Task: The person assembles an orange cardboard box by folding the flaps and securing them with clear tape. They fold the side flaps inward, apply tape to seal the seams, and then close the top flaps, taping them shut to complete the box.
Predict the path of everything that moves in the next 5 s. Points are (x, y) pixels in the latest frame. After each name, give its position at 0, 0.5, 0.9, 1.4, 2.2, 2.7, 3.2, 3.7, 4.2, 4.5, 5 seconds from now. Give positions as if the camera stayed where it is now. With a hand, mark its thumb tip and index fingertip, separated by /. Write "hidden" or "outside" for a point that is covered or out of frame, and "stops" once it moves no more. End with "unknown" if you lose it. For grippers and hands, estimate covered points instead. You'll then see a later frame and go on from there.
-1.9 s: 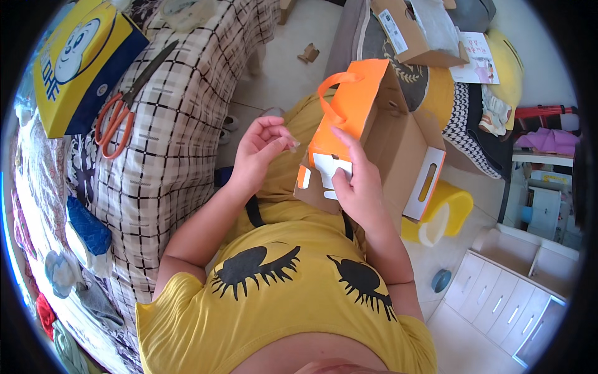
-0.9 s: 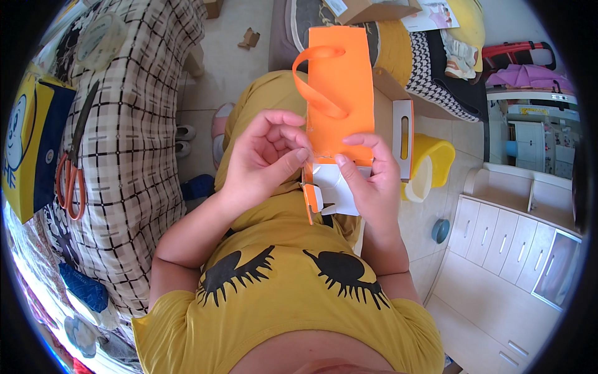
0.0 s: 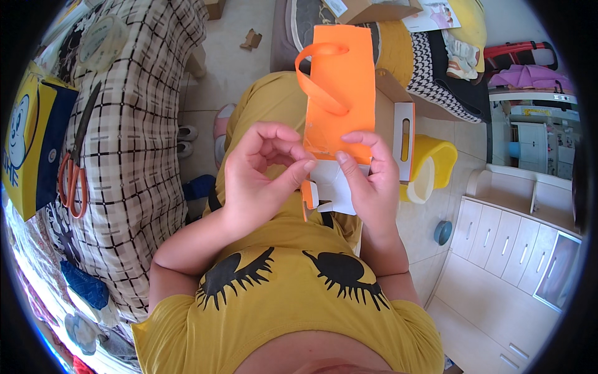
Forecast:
piece of clear tape: (318, 158) (321, 154) (318, 153) (318, 150) (314, 149) (316, 151) (310, 172) (309, 180) (311, 151) (309, 146) (309, 146)
left hand: (311, 164)/(294, 135) (307, 155)/(298, 131) (299, 156)/(296, 130) (312, 146)/(289, 132) (308, 147)/(285, 135) (310, 151)/(286, 144) (303, 175)/(283, 165) (299, 179)/(280, 169) (305, 147)/(286, 142) stops
right hand: (339, 154)/(345, 139) (338, 153)/(342, 139) (337, 153)/(342, 137) (334, 153)/(339, 138) (330, 152)/(334, 138) (329, 150)/(334, 136) (331, 150)/(331, 143) (333, 150)/(334, 140) (327, 151)/(330, 139) stops

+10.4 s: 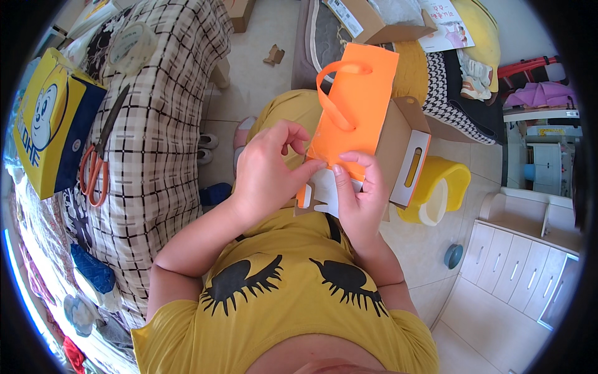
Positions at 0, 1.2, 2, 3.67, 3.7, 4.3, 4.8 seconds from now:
piece of clear tape: (320, 161) (325, 167) (325, 165) (338, 163) (338, 163) hidden hidden
left hand: (315, 164)/(302, 141) (323, 167)/(318, 141) (332, 149)/(324, 141) (319, 172)/(320, 168) (318, 172)/(320, 167) (320, 181)/(320, 178) (324, 183)/(322, 180)
right hand: (338, 167)/(344, 156) (341, 170)/(342, 158) (344, 173)/(345, 161) (350, 170)/(353, 154) (350, 169)/(353, 153) (351, 168)/(354, 151) (346, 170)/(354, 149)

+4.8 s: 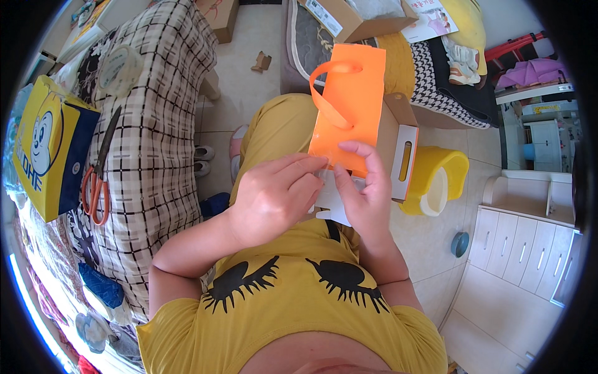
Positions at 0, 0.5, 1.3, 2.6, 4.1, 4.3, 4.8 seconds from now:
left hand: (314, 184)/(311, 182) (312, 185)/(308, 182) (309, 191)/(317, 181) (321, 165)/(323, 155) (324, 152)/(308, 120) (325, 139)/(301, 112) (325, 114)/(307, 109)
right hand: (335, 170)/(341, 148) (331, 169)/(340, 147) (335, 168)/(340, 142) (333, 169)/(345, 138) (343, 150)/(346, 107) (348, 139)/(347, 90) (357, 135)/(369, 82)

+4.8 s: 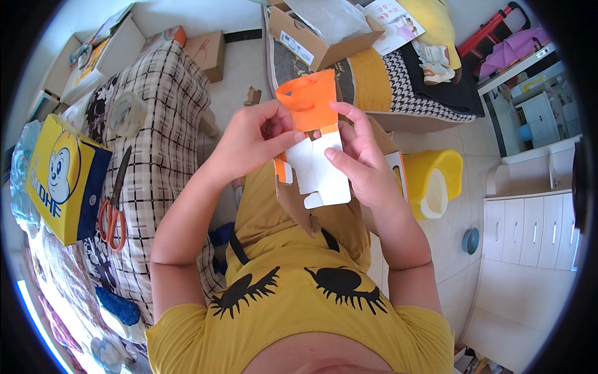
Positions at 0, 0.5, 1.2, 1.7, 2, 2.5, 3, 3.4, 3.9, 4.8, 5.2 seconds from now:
orange cardboard box with handle: (329, 145) (344, 143) (344, 137) (333, 139) (325, 143) (316, 143) (310, 145) (310, 145) (310, 146) (311, 145) (318, 145)
piece of clear tape: hidden (380, 196) (360, 207) (342, 216) (300, 193) (310, 194) (298, 166) (301, 163) (301, 162) (303, 161) (306, 161)
left hand: (300, 137)/(285, 135) (314, 159)/(307, 148) (342, 199)/(355, 187) (317, 208)/(321, 201) (282, 189)/(277, 178) (291, 192)/(290, 187) (288, 165)/(285, 166) (290, 164)/(289, 164) (292, 165)/(290, 165) (294, 178)/(282, 166) (288, 162)/(291, 132)
right hand: (326, 149)/(332, 103) (330, 153)/(328, 119) (311, 180)/(311, 160) (316, 160)/(320, 131) (315, 154)/(322, 133) (298, 162)/(302, 147) (304, 170)/(307, 151) (304, 170)/(307, 151) (297, 172)/(306, 149) (305, 165)/(312, 150) (306, 167)/(314, 151)

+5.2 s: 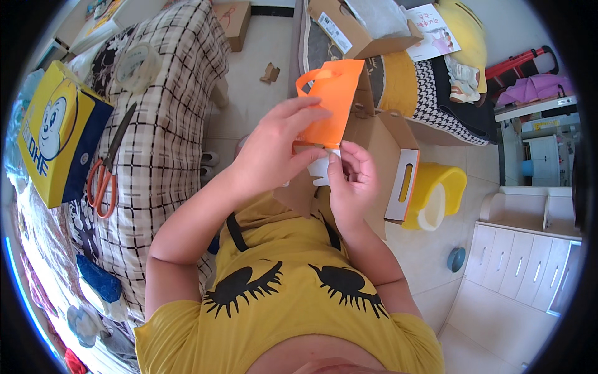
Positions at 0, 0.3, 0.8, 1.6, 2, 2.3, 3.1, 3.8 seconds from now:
orange cardboard box with handle: (349, 138) (354, 137) (356, 142) (361, 146) stops
left hand: (315, 151)/(326, 119) (318, 154)/(331, 121) (304, 162)/(325, 126) (324, 153)/(331, 147) (325, 155)/(331, 147) (323, 156)/(329, 148) (315, 157)/(314, 149) (309, 164)/(309, 154)
right hand: (330, 158)/(341, 143) (326, 157)/(339, 141) (326, 155)/(343, 149) (319, 163)/(341, 141) (322, 161)/(345, 140) (321, 161)/(347, 141) (318, 162)/(342, 143) (308, 163)/(339, 124)

